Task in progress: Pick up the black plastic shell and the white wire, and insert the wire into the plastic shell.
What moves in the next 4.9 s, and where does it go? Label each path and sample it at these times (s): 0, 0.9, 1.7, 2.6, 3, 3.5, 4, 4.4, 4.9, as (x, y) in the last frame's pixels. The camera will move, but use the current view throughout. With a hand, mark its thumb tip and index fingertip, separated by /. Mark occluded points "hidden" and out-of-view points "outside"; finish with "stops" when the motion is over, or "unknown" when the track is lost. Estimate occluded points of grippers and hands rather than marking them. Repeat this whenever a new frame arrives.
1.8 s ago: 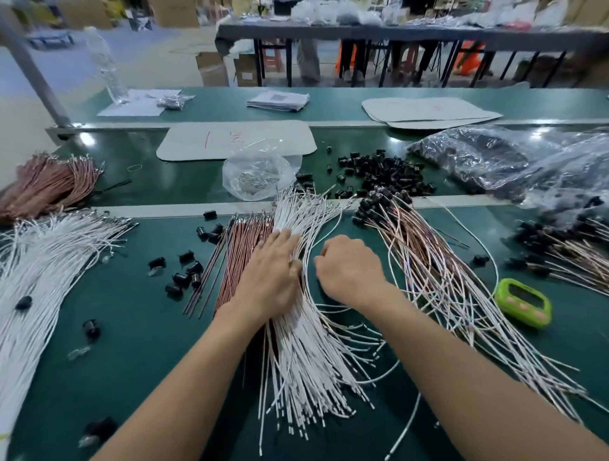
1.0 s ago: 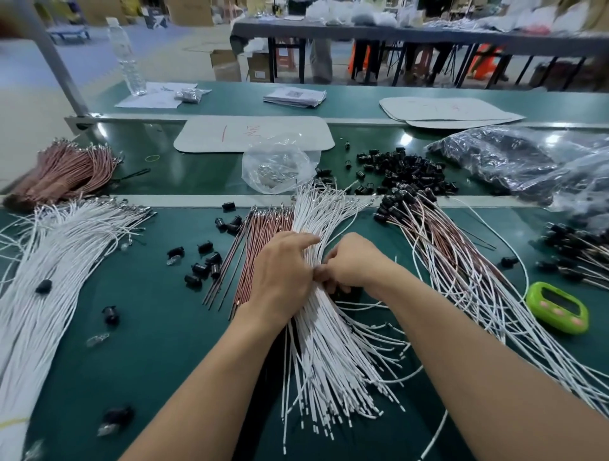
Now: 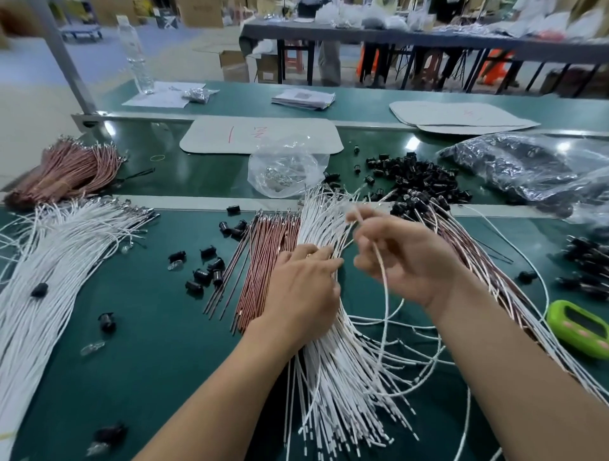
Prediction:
white wire: (385, 285) (406, 180) (359, 221) (345, 224) (346, 224) (360, 219) (358, 218) (358, 219) (363, 221)
black plastic shell: (216, 265) (216, 265) (216, 265) (228, 275) (226, 236) (284, 243) (288, 252) stops
left hand: (336, 273)/(344, 252) (315, 228)/(335, 234) (312, 245)/(308, 231) (220, 268)/(224, 266) (217, 238)/(241, 237) (288, 250)/(287, 239) (295, 261)/(297, 244) (292, 258)/(295, 236) (300, 257)/(305, 236)
right hand: (347, 247)/(340, 230) (383, 198)/(386, 192) (343, 228)/(338, 228) (330, 232)/(326, 235) (331, 232)/(325, 236) (346, 223)/(341, 229) stops

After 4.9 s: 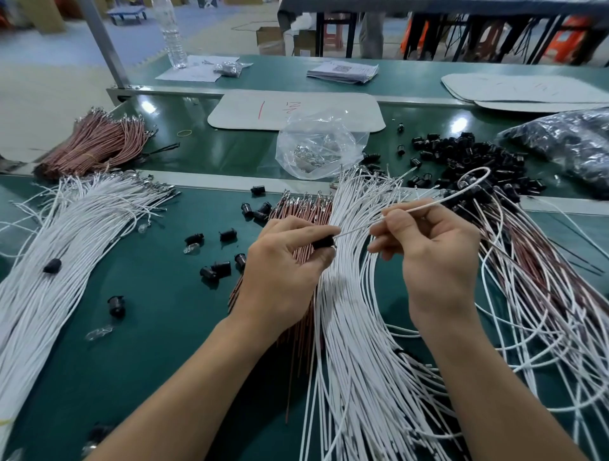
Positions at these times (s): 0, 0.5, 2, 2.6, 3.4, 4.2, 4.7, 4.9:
white wire: (414, 209) (406, 212) (326, 238) (222, 229) (197, 207) (221, 224) (228, 227) (227, 227)
black plastic shell: (323, 241) (324, 241) (431, 206) (323, 239) (264, 200) (317, 237) (325, 237) (325, 237)
left hand: (331, 248)/(338, 224) (332, 250)/(335, 219) (202, 214)/(206, 188) (333, 245)/(331, 219) (278, 207)/(271, 197) (322, 247)/(325, 226) (329, 248)/(331, 228) (329, 247)/(331, 228)
right hand: (390, 210)/(385, 217) (366, 224)/(363, 229) (439, 197)/(426, 191) (334, 229)/(330, 214) (313, 252)/(312, 268) (362, 218)/(368, 217) (358, 225)/(366, 225) (356, 227)/(364, 226)

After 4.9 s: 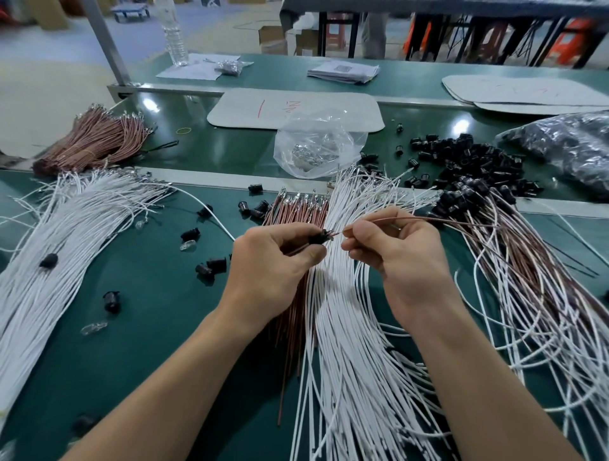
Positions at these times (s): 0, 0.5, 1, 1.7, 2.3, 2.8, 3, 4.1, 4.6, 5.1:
white wire: (222, 226) (219, 228) (216, 237) (218, 239) (216, 239) (215, 240) (218, 240) (215, 253) (384, 273) (453, 360)
black plastic shell: (319, 238) (318, 241) (321, 239) (327, 238) (328, 244) (323, 241) (325, 239) (421, 200) (428, 202) (355, 242)
brown wire: (417, 218) (411, 221) (397, 225) (382, 228) (394, 225) (394, 220) (383, 225) (368, 230) (353, 239) (337, 249)
left hand: (325, 248)/(326, 229) (320, 249)/(324, 230) (321, 247)/(323, 227) (326, 240)/(326, 228) (327, 254)/(327, 229) (322, 253)/(324, 229) (327, 250)/(327, 224) (318, 249)/(322, 237) (357, 286)/(362, 269) (337, 238)/(336, 234)
right hand: (351, 228)/(359, 226) (339, 242)/(346, 240) (345, 240)/(350, 243) (345, 234)/(346, 241) (351, 227)/(346, 229) (363, 219)/(354, 226) (335, 231)/(333, 233) (407, 208)/(414, 205) (429, 199)/(417, 198) (358, 250)/(355, 267)

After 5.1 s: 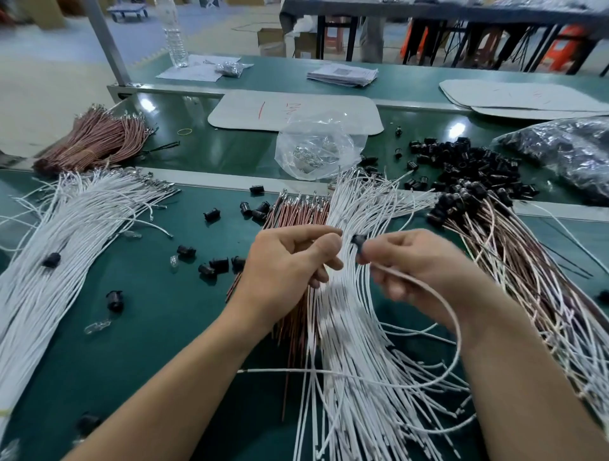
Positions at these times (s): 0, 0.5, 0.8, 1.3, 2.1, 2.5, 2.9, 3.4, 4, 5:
white wire: (455, 356) (430, 379) (399, 365) (413, 361) (384, 360) (381, 362) (382, 361) (383, 362) (365, 346) (359, 347)
black plastic shell: (359, 242) (338, 253) (311, 232) (317, 238) (323, 245) (318, 247) (320, 244) (319, 248) (305, 251) (311, 257)
brown wire: (341, 249) (326, 232) (325, 242) (342, 264) (331, 255) (327, 257) (326, 256) (324, 259) (337, 282) (346, 302)
small clear bulb: (174, 261) (174, 261) (174, 261) (174, 261) (174, 261) (174, 261) (174, 261) (174, 261) (174, 261) (273, 230)
left hand: (341, 238)/(339, 234) (331, 251)/(332, 240) (305, 228)/(305, 224) (307, 231)/(311, 226) (308, 225)/(316, 219) (309, 225)/(312, 223) (300, 224)/(310, 223) (302, 227)/(312, 222) (297, 228)/(301, 225) unknown
right hand: (362, 250)/(359, 267) (339, 261)/(333, 242) (341, 260)/(335, 251) (352, 236)/(352, 245) (327, 257)/(327, 263) (325, 257)/(325, 275) (325, 256)/(328, 275) (321, 259)/(332, 280) (326, 234)/(321, 241) (163, 236)/(161, 244)

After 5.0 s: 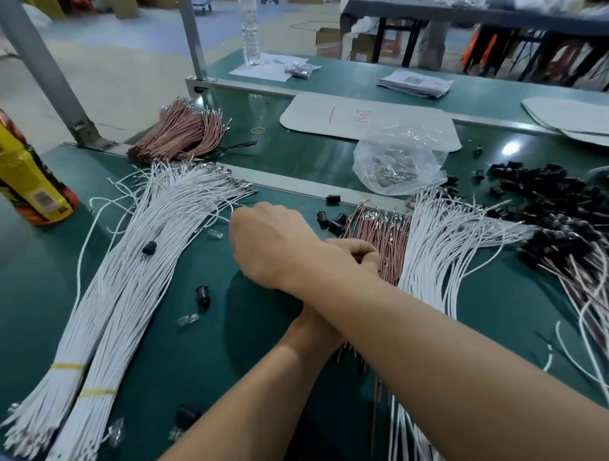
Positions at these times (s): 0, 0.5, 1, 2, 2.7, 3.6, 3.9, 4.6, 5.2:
white wire: (445, 385) (441, 385) (427, 396) (407, 404) (400, 403) (360, 393) stops
black plastic shell: (396, 280) (398, 283) (405, 292) (405, 311) (402, 308) (405, 317) stops
brown wire: (432, 334) (436, 346) (437, 351) (439, 368) (436, 365) (438, 374) stops
small clear bulb: (365, 248) (424, 238) (417, 254) (416, 263) (421, 262) (419, 262) (418, 264) (418, 269) (416, 263)
right hand: (251, 238)/(251, 246) (419, 242)/(425, 233) (417, 255)/(418, 248) (416, 263)/(414, 258) (421, 264)/(421, 256) (417, 265)/(424, 257) (419, 266)/(426, 259) (414, 270)/(414, 260) (412, 266)/(417, 254)

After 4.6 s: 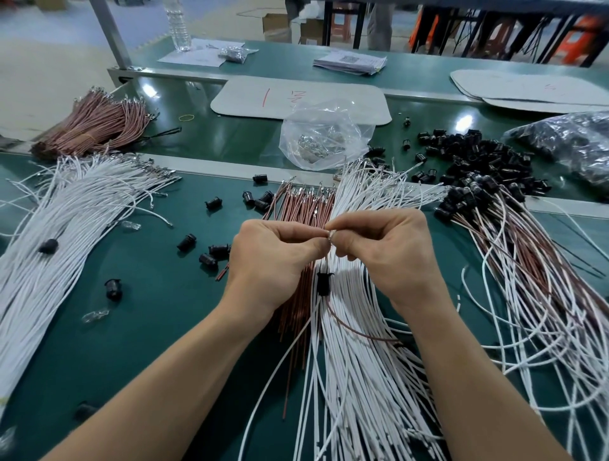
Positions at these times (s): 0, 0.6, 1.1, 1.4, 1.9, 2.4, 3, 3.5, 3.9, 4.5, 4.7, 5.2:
white wire: (283, 361) (283, 359) (289, 357) (291, 357) (290, 354) (279, 363) (282, 362) (275, 371) (260, 380) (260, 371) (262, 371) (235, 340)
black plastic shell: (324, 283) (323, 280) (324, 276) (325, 275) (326, 259) (321, 278) (325, 275) (320, 295) (315, 306) (319, 291) (322, 289) (327, 260)
brown wire: (355, 331) (353, 329) (355, 328) (356, 327) (356, 314) (355, 324) (354, 326) (351, 343) (315, 387) (319, 374) (318, 371) (273, 333)
small clear bulb: (331, 235) (329, 229) (321, 219) (322, 217) (327, 222) (326, 245) (331, 243) (333, 259) (333, 274) (338, 259) (342, 251) (360, 226)
left hand: (333, 240)/(328, 232) (329, 242)/(329, 232) (325, 236)/(326, 231) (328, 233)/(328, 229) (327, 237)/(331, 232) (326, 257)/(325, 250) (328, 255)/(331, 250) (328, 277)/(332, 268) (326, 293)/(332, 282) (337, 275)/(339, 254) (340, 268)/(339, 240) (340, 260)/(346, 241)
right hand: (331, 236)/(326, 226) (327, 233)/(326, 219) (327, 240)/(325, 246) (323, 252)/(323, 250) (328, 236)/(330, 233) (324, 254)/(330, 252) (333, 253)/(332, 247) (332, 273)/(326, 252) (334, 284)/(327, 272) (338, 267)/(331, 256) (336, 265)/(329, 253) (349, 243)/(346, 229)

